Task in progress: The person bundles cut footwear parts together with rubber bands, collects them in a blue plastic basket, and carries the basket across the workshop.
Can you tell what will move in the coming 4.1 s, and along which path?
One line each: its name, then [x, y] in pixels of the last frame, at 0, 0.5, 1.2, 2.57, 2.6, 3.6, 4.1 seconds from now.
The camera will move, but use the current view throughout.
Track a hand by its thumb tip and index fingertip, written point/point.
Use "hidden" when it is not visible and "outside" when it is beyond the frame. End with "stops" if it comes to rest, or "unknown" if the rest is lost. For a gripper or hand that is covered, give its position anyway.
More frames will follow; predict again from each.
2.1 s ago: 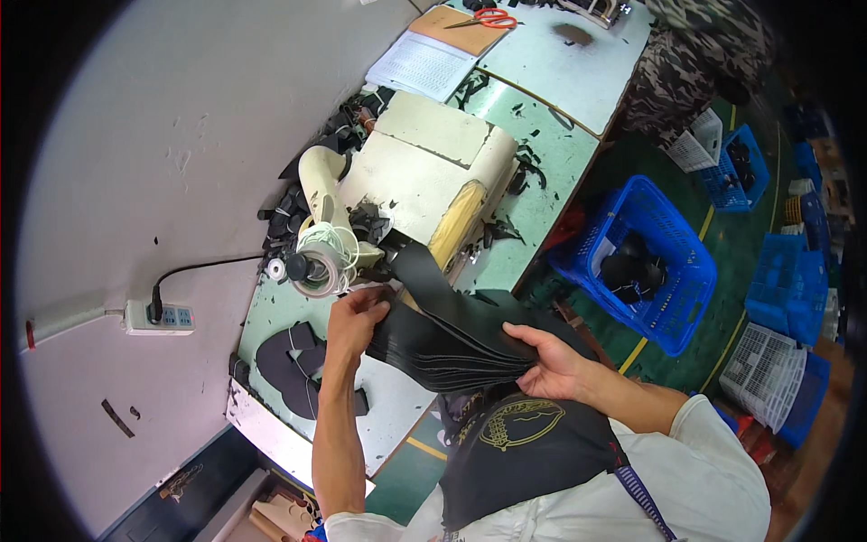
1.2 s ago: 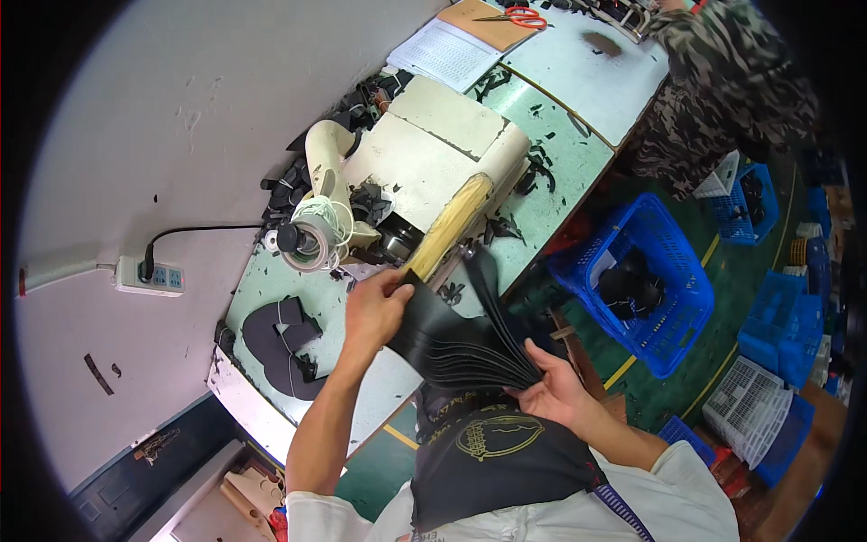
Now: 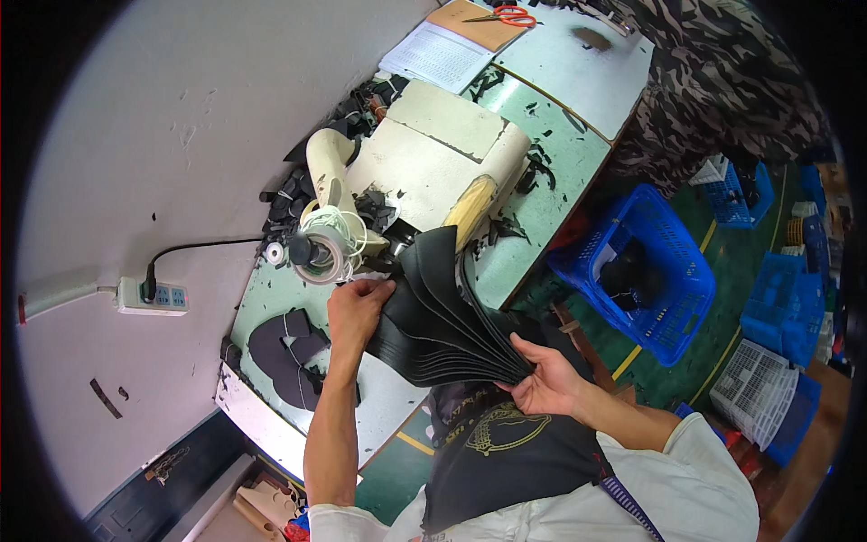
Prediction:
stack of black leather shoe parts: [440, 325] [444, 323] [448, 322] [451, 311] [452, 308] [459, 302] [479, 312]
left hand: [389, 286]/[384, 286] [392, 285]/[382, 291] [392, 287]/[391, 286] [388, 289]/[384, 289] [391, 285]/[387, 284] [392, 286]/[387, 285] [403, 299]/[418, 298]
right hand: [517, 332]/[496, 347] [521, 334]/[497, 346] [521, 335]/[506, 351] [532, 330]/[506, 342] [535, 329]/[508, 340] [537, 326]/[515, 338] [545, 331]/[525, 340]

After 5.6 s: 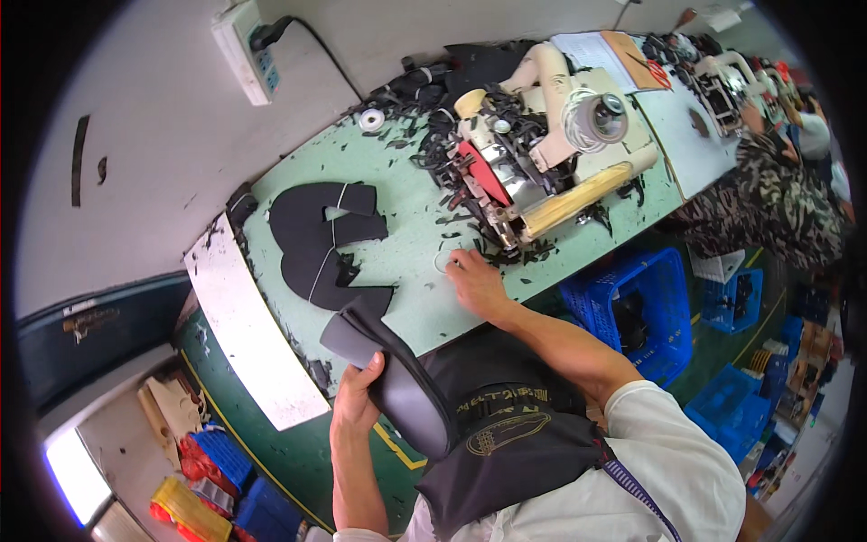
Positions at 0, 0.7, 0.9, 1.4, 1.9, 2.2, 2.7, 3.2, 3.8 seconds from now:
stack of black leather shoe parts: [396, 379] hidden hidden hidden [419, 245] [524, 296] [630, 308] stops
stack of black leather shoe parts: [314, 271] [314, 271] [314, 271] [314, 271] [314, 271] [314, 271] [314, 271] [298, 278] [326, 347]
white rubber band: [443, 263] [532, 284] [551, 291] [592, 307] [623, 320] [639, 327] hidden hidden hidden
white rubber band: [321, 272] [321, 272] [321, 272] [321, 272] [321, 272] [321, 272] [321, 272] [296, 282] [327, 343]
left hand: [375, 355]/[383, 345] [386, 320]/[373, 293] [421, 322]/[423, 290] [484, 322]/[484, 299] [512, 274]/[512, 263] [592, 318]/[599, 288] [362, 289]/[363, 281] [295, 254]/[288, 224] [308, 316]/[310, 295]
right hand: [451, 279]/[449, 269] [518, 256]/[507, 277] [469, 374]/[428, 339] [488, 270]/[489, 277] [527, 360]/[565, 307] [611, 366]/[614, 343] [649, 371]/[651, 359] [532, 485]/[519, 485] outside

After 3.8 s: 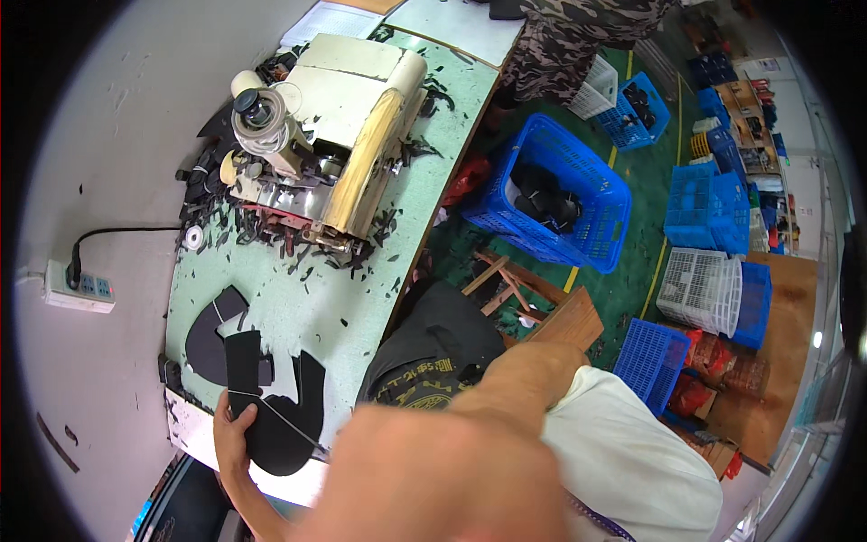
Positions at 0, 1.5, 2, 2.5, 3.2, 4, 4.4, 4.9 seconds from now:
stack of black leather shoe parts: [278, 423] [262, 372] [257, 392] [275, 421] [291, 441] [265, 426] [266, 420] [289, 406]
white rubber band: [282, 417] [257, 383] [263, 384] [302, 370] hidden hidden hidden [326, 313]
left hand: [252, 407]/[245, 391] [271, 389]/[244, 371] [287, 398]/[275, 377] [248, 412]/[249, 406] [272, 427]/[271, 423] [310, 411]/[307, 398] [313, 410]/[313, 401] [286, 404]/[290, 393]
right hand: outside [263, 383]/[268, 383] [278, 369]/[307, 374] [334, 351]/[343, 351] [325, 340]/[329, 324] [293, 397]/[306, 382] [300, 395]/[307, 382] [290, 386]/[293, 362]

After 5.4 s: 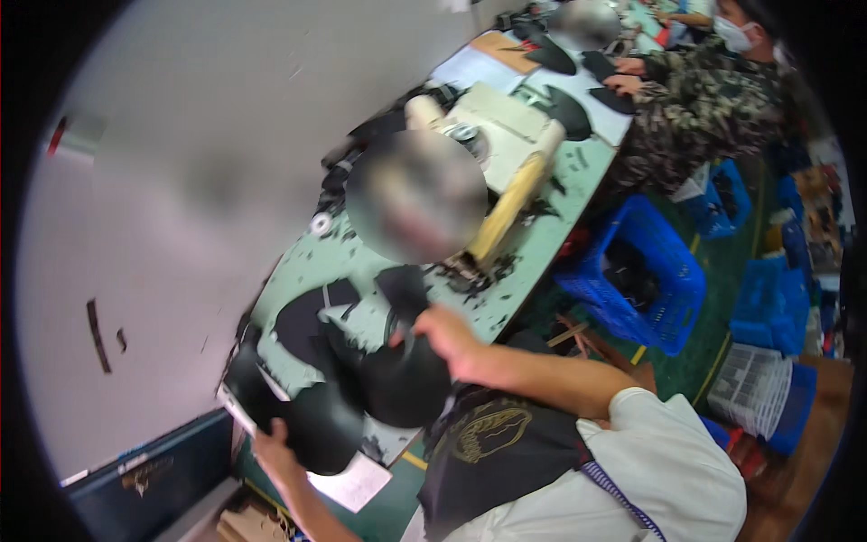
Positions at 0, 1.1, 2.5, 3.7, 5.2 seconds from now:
stack of black leather shoe parts: [363, 396] [418, 373] [542, 302] [529, 281] [532, 268]
left hand: [276, 418]/[268, 407] [356, 409]/[316, 393] [447, 254]/[445, 245] [452, 244]/[449, 250] [453, 250]/[450, 253]
right hand: [415, 326]/[402, 327] [408, 342]/[391, 325] [553, 276]/[526, 274] [553, 252]/[531, 248] [558, 246]/[534, 237]

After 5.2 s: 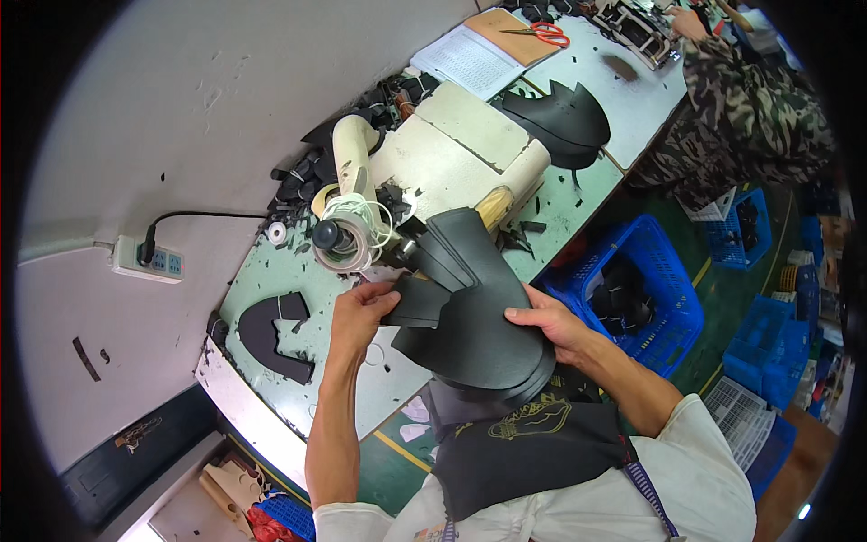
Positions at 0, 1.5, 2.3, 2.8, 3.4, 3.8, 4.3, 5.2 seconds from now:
stack of black leather shoe parts: [477, 325] [523, 366] [443, 379] [448, 353] [447, 336] [449, 329] [452, 323] [454, 314]
left hand: [395, 288]/[395, 287] [483, 423]/[482, 362] [352, 313]/[352, 300] [381, 293]/[380, 296] [395, 275]/[385, 277] [390, 278]/[385, 275] [392, 277]/[389, 275] [398, 272]/[388, 272]
right hand: [506, 314]/[489, 287] [539, 355]/[520, 328] [493, 372]/[478, 375] [505, 341]/[492, 348] [513, 340]/[500, 346] [517, 339]/[502, 345] stops

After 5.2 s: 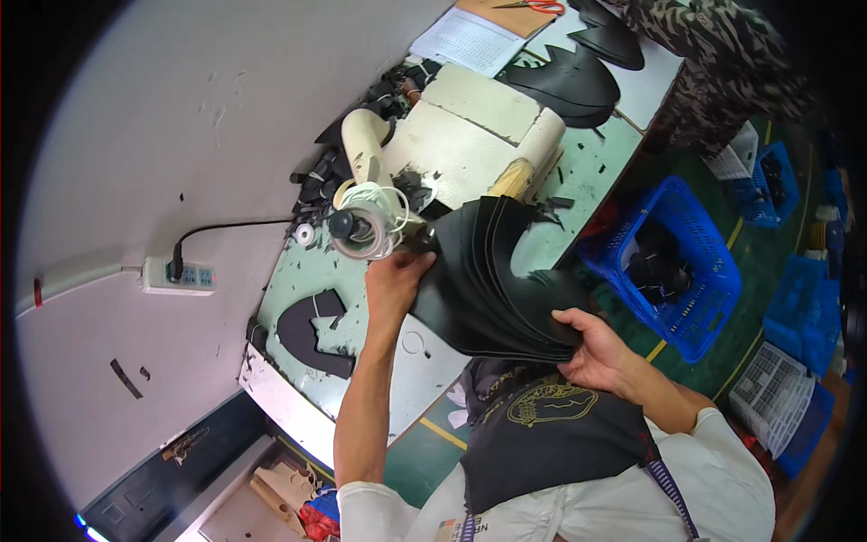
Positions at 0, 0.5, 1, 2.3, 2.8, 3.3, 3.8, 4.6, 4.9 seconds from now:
stack of black leather shoe parts: [485, 295] [488, 293] [496, 287] [440, 387] [403, 414] [378, 414] [377, 406] [333, 428] [362, 430]
left hand: [424, 261]/[416, 262] [421, 265]/[415, 265] [420, 266]/[415, 268] [415, 387]/[418, 368] [361, 412]/[370, 395] [337, 410]/[350, 405] [297, 412]/[353, 395] [331, 433]/[335, 408] [361, 438]/[359, 412]
right hand: [556, 313]/[540, 321] [560, 311]/[543, 319] [562, 311]/[547, 319] [441, 367]/[437, 364] [392, 400]/[401, 399] [387, 455]/[364, 446] [389, 476]/[394, 463] [355, 453]/[340, 418] [427, 354]/[424, 346]

